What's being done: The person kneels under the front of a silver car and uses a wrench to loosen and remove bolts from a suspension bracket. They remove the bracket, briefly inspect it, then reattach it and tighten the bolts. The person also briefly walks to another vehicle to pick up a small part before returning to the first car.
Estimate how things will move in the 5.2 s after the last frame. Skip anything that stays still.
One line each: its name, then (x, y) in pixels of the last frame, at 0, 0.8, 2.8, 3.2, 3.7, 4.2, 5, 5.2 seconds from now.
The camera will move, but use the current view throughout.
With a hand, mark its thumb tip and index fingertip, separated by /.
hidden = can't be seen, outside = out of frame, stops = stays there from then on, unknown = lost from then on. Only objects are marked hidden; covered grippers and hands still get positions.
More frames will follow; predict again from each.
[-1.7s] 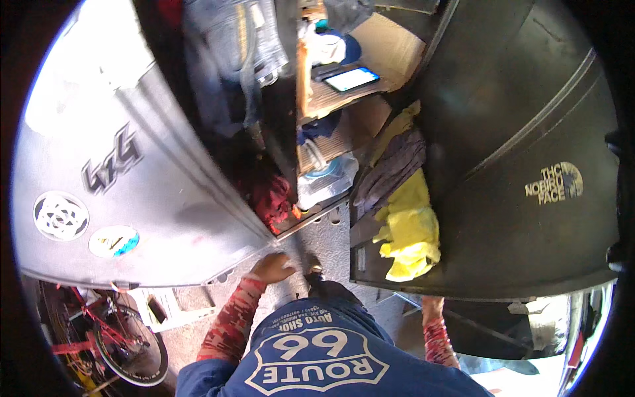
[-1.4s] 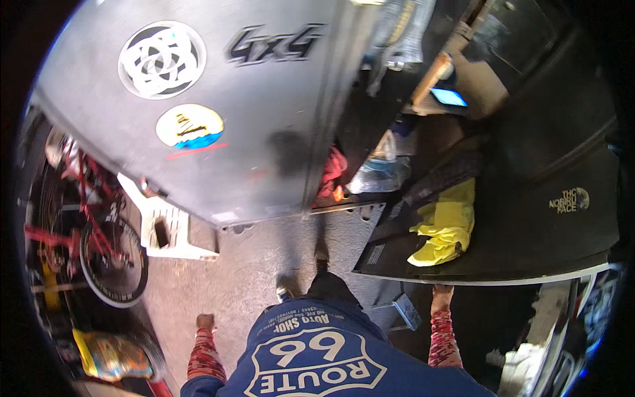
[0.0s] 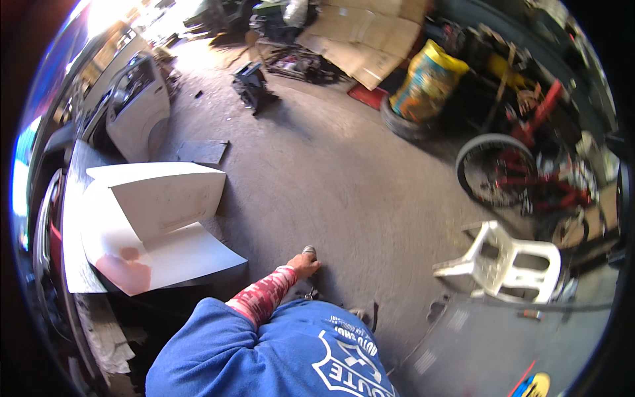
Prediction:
left hand: (318, 264)/(313, 262) (241, 206)/(241, 214) (184, 71)/(184, 73) (199, 52)/(198, 56) (201, 47)/(201, 50) (214, 30)/(214, 32) (226, 17)/(226, 19) (229, 17)/(230, 19)
right hand: (424, 373)/(429, 373) (353, 181)/(351, 184) (229, 51)/(229, 52) (236, 38)/(235, 39) (231, 23)/(232, 23) (235, 19)/(239, 19) (239, 9)/(241, 10) (242, 10)/(243, 11)

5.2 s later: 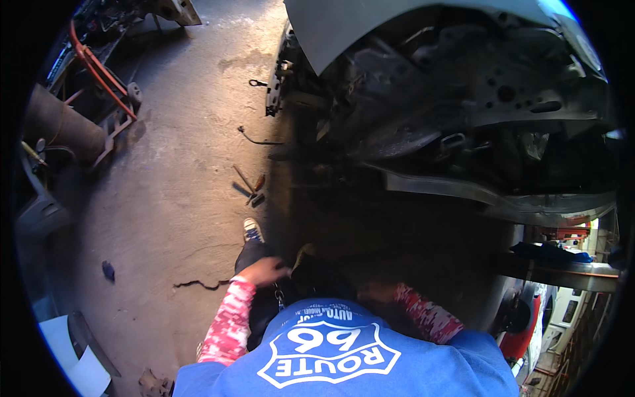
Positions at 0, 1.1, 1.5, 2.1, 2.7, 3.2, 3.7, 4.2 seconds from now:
L-shaped socket wrench: hidden (328, 170) (326, 168) (327, 170) (327, 168) (327, 167) (341, 193) hidden
left hand: (291, 270)/(285, 268) (326, 174)/(327, 186) (322, 172)/(320, 185) (324, 173)/(322, 185) (324, 172)/(324, 183) (324, 172)/(325, 182) (324, 171)/(329, 180) (324, 176)/(328, 184)
right hand: (359, 295)/(356, 294) (364, 172)/(367, 165) (375, 191)/(372, 180) (358, 200)/(356, 189) (357, 170)/(359, 164) (348, 167)/(348, 161) (342, 176)/(343, 168) (346, 175)/(350, 168)

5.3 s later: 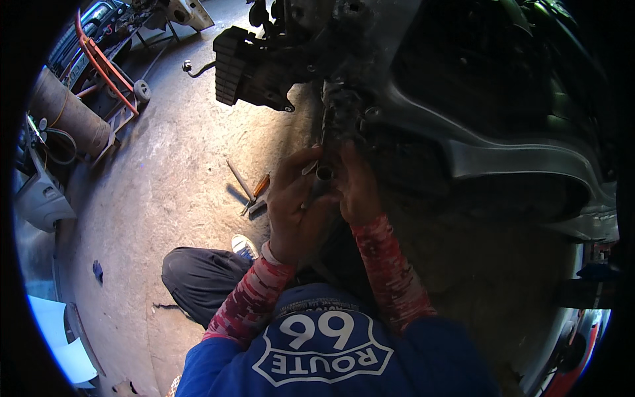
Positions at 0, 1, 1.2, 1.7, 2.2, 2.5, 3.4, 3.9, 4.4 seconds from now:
L-shaped socket wrench: (323, 161) (317, 163) (319, 170) (317, 175) (316, 175) (317, 177) (315, 182) (318, 177) (318, 174)
left hand: (329, 194)/(330, 182) (318, 198)/(314, 185) (301, 183)/(303, 169) (320, 193)/(318, 196) (323, 189)/(338, 207) (309, 189)/(329, 200) (290, 197)/(292, 195) (321, 193)/(339, 210) (314, 205)/(309, 197)
right hand: (348, 146)/(332, 145) (332, 137)/(319, 139) (334, 135)/(322, 135) (330, 126)/(322, 120) (340, 124)/(320, 118) (336, 123)/(318, 116) (337, 125)/(319, 117) (334, 126)/(323, 115) (335, 125)/(323, 114)

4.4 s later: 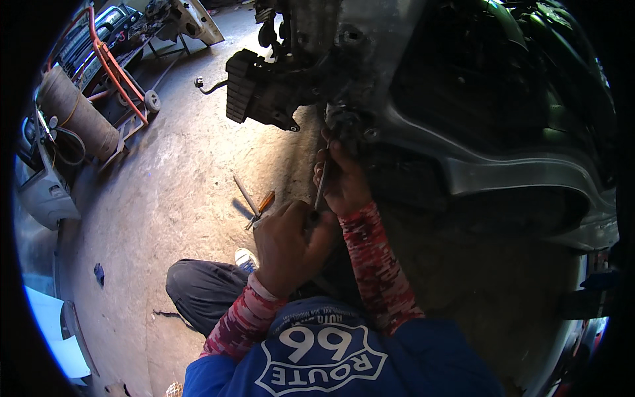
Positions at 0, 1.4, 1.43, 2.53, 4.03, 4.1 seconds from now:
left hand: (316, 219)/(311, 212) (299, 220)/(294, 202) (297, 217)/(297, 204) (257, 196)/(255, 185) (316, 199)/(313, 184) (322, 194)/(317, 178)
right hand: (338, 145)/(326, 134) (338, 143)/(329, 135) (340, 142)/(331, 133) (331, 141)/(326, 137) (350, 148)/(330, 140) (352, 146)/(331, 140)

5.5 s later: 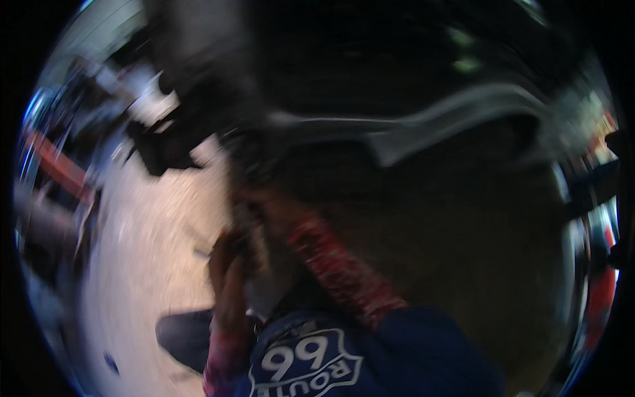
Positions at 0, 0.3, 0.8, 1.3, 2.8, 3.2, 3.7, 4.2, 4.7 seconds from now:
L-shaped socket wrench: hidden (217, 218) (248, 215) (236, 223) (250, 217) (244, 225) (261, 221) (254, 216) (261, 210)
left hand: (243, 254)/(244, 234) (205, 231)/(235, 224) (262, 240)/(253, 234) (235, 242)/(260, 242) (257, 231)/(260, 240) (259, 235)/(280, 245) (263, 252)/(251, 247) (257, 243)/(258, 238) (268, 240)/(249, 234)
right hand: (237, 189)/(232, 198) (217, 177)/(214, 203) (244, 180)/(235, 195) (244, 182)/(234, 181) (249, 175)/(241, 193) (249, 172)/(246, 183) (251, 168)/(250, 180) (253, 160)/(252, 178) (258, 158)/(259, 174)

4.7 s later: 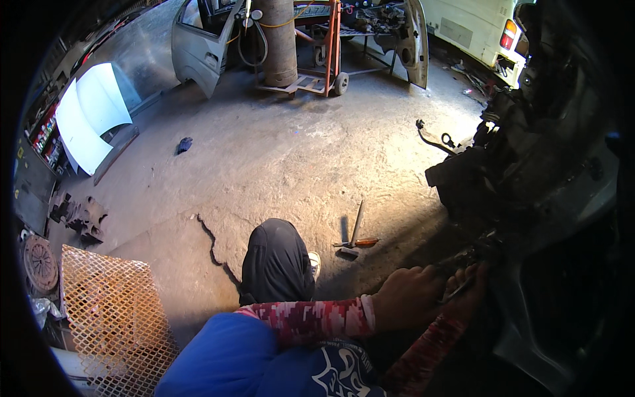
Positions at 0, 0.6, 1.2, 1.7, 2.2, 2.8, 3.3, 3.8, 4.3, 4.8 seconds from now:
left hand: (443, 310)/(436, 291) (449, 309)/(446, 291) (433, 298)/(437, 320) (448, 310)/(447, 308) (457, 286)/(460, 301) (473, 282)/(463, 289) (480, 280)/(468, 283) (477, 270)/(471, 278) (482, 274)/(475, 278) (484, 271)/(479, 278)
right hand: (486, 264)/(474, 271) (491, 267)/(479, 257) (490, 268)/(477, 258) (484, 265)/(474, 264) (477, 261)/(491, 268) (485, 264)/(497, 268) (486, 266)/(501, 266) (488, 265)/(502, 263) stops

